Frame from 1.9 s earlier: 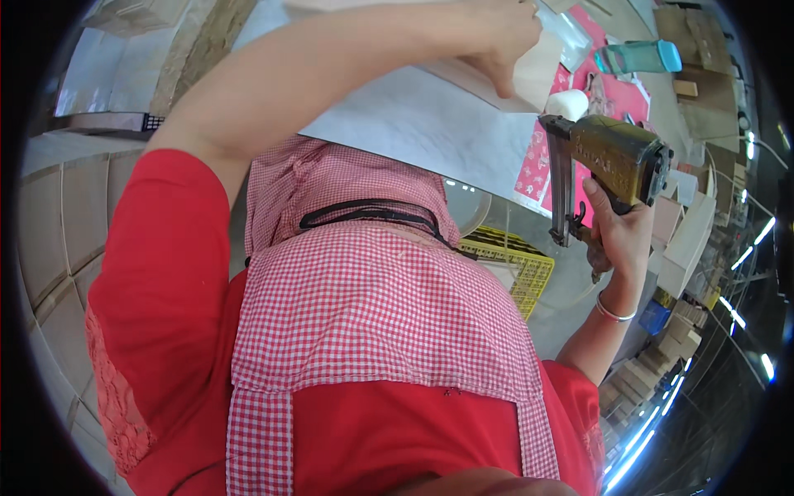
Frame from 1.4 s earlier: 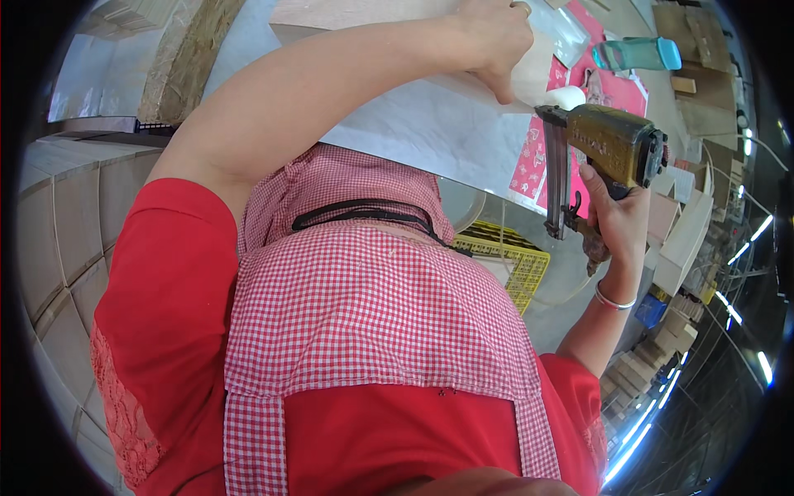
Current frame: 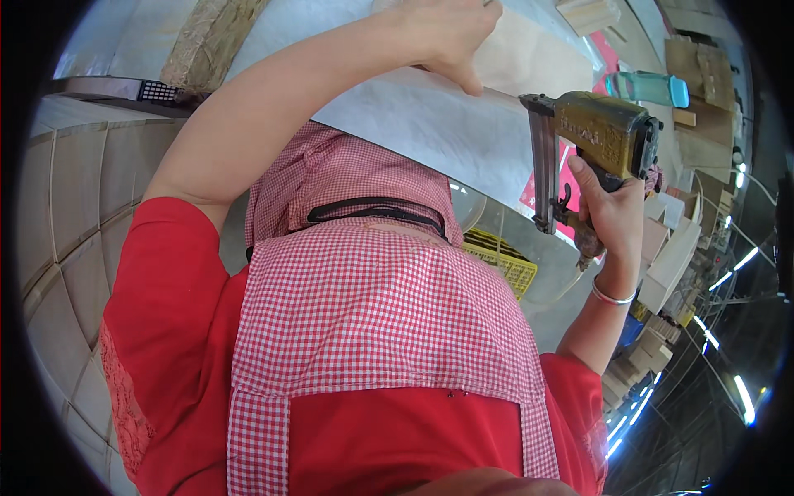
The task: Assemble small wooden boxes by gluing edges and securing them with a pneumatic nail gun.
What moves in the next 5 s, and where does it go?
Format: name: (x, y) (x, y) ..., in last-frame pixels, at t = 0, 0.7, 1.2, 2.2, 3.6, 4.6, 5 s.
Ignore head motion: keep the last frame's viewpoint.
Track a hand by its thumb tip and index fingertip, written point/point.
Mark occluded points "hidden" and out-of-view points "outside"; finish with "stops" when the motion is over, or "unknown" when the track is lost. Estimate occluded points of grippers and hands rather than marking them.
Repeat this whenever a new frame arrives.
pneumatic nail gun: (595, 146) (596, 138) (584, 140) (573, 79) (615, 227) (582, 221) (582, 221)
long open wooden box: (509, 56) (475, 44) (481, 45) (491, 47) (529, 96) (479, 54) (481, 66)
left hand: (470, 77)/(480, 9) (406, 92)/outside unknown
right hand: (572, 156)/(576, 165) (575, 157)/(580, 159) (560, 168)/(569, 162) (551, 114)/(563, 110) (597, 242)/(612, 232) (477, 159)/(482, 132) (477, 148)/(471, 133)

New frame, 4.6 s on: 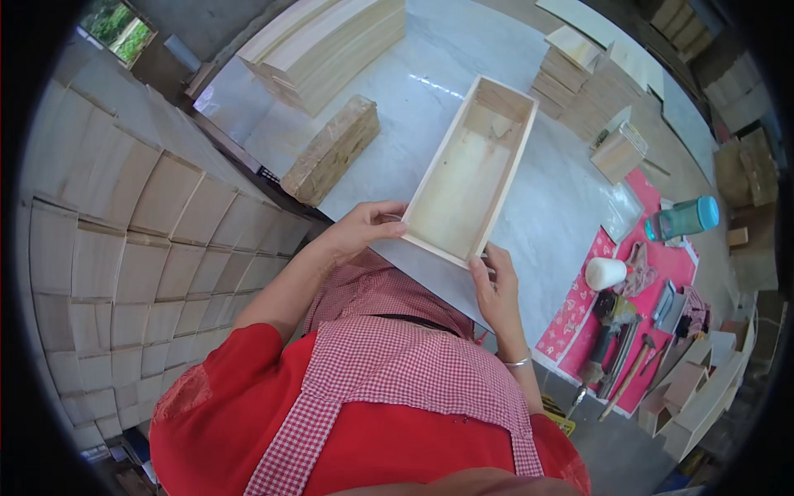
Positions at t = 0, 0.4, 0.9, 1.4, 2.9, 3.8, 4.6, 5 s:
long open wooden box: (471, 171) (479, 183) (123, 138) hidden hidden hidden hidden hidden
long wooden plank: hidden hidden hidden hidden hidden (312, 13) (388, 146) (376, 171)
small wooden end panel: (615, 157) (615, 157) (615, 157) (615, 157) (615, 157) (642, 178) (559, 261) (534, 269)
left hand: (406, 226)/(416, 210) (436, 225)/(432, 208) (166, 310)/(143, 229) unknown
right hand: (473, 261)/(483, 240) (482, 256)/(481, 244) (390, 275)/(383, 214) (364, 252)/(358, 210) (499, 209)/(525, 190) (619, 170)/(657, 190) (557, 257)/(562, 257) (520, 272)/(527, 268)

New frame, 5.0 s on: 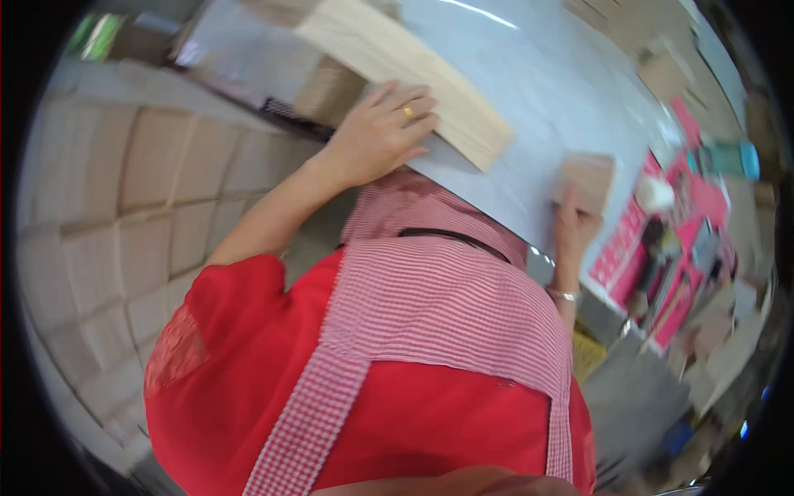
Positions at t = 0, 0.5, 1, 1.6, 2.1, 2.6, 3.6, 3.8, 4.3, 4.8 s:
long wooden plank: (409, 74) (416, 72) (421, 76) (421, 76) (421, 76) (421, 76) (430, 84) (433, 85) (444, 85) (443, 85)
small wooden end panel: (586, 184) (569, 173) (559, 155) (578, 161) (600, 207) (574, 161) (559, 159) (553, 150) (571, 153) (571, 154)
left hand: (418, 149)/(439, 116) (461, 168)/(506, 120) (536, 151)/(539, 129) (549, 168)/(554, 160) (557, 204)/(573, 169) (549, 184)/(545, 168) (505, 166)/(548, 104) (504, 168)/(549, 110) (512, 168)/(555, 112) (511, 170)/(551, 115)
right hand: (570, 186)/(575, 181) (549, 184)/(579, 159) (520, 177)/(549, 152) (529, 172)/(574, 148) (577, 232)/(601, 180) (571, 189)/(581, 171) (521, 187)/(557, 132) (516, 180)/(547, 123) stops

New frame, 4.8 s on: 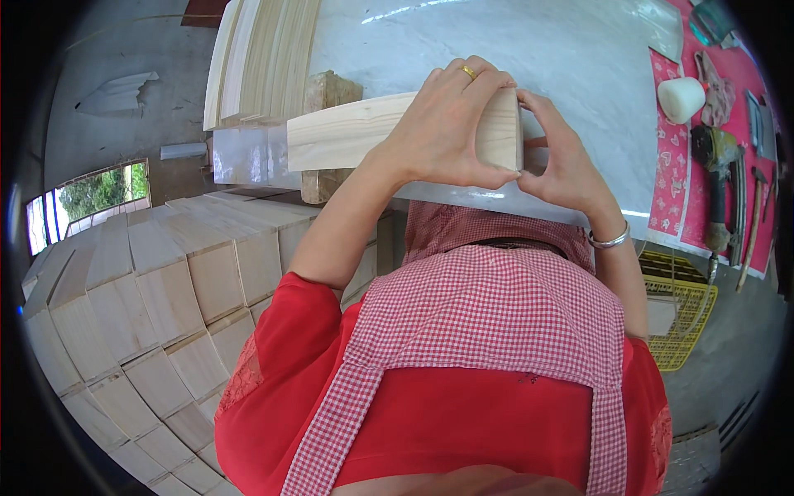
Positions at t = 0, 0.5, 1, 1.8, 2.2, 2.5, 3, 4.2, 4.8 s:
pneumatic nail gun: (716, 171) (716, 171) (716, 171) (716, 171) (716, 171) (716, 171) (724, 161) (610, 164) (591, 112)
left hand: (502, 166)/(508, 87) (501, 167)/(508, 87) (503, 168)/(508, 87) (503, 169)/(508, 86) (507, 167)/(511, 86) (501, 163)/(506, 86) (516, 154)/(515, 80) (510, 149)/(491, 84) (531, 157)/(507, 89)
right hand: (518, 168)/(518, 93) (519, 168)/(518, 95) (517, 166)/(516, 93) (511, 169)/(516, 84) (514, 204)/(528, 118) (649, 183)/(652, 175) (714, 187)/(735, 171) (642, 214)/(647, 155) (643, 159)/(641, 105)

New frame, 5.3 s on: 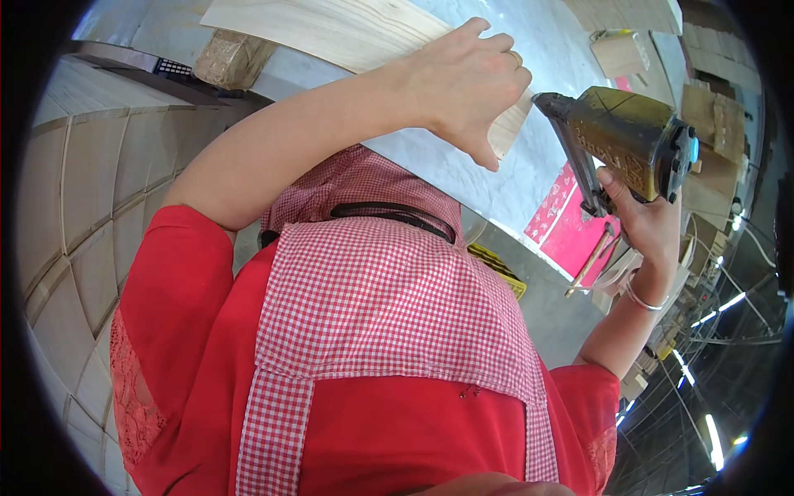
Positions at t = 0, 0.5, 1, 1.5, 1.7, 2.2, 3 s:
pneumatic nail gun: (617, 139) (610, 135) (628, 214) (588, 213) (594, 219) stops
long wooden plank: (372, 37) (369, 42) (379, 53) outside (431, 67) (396, 89) (424, 75)
small wooden end panel: (619, 56) (619, 56) (619, 56) (619, 56) (619, 56) (618, 56) (613, 145)
left hand: (483, 144)/(498, 84) (480, 147)/(500, 82) (470, 81)/(473, 28) outside (399, 37)/(399, 31) (348, 101)/(356, 102) (557, 119)/(555, 88)
right hand: (602, 173)/(613, 148) (599, 169)/(614, 141) (602, 229)/(618, 216) (565, 226)/(588, 223) (598, 174)/(616, 177) (589, 43)/(618, 79) (605, 174)/(600, 123)

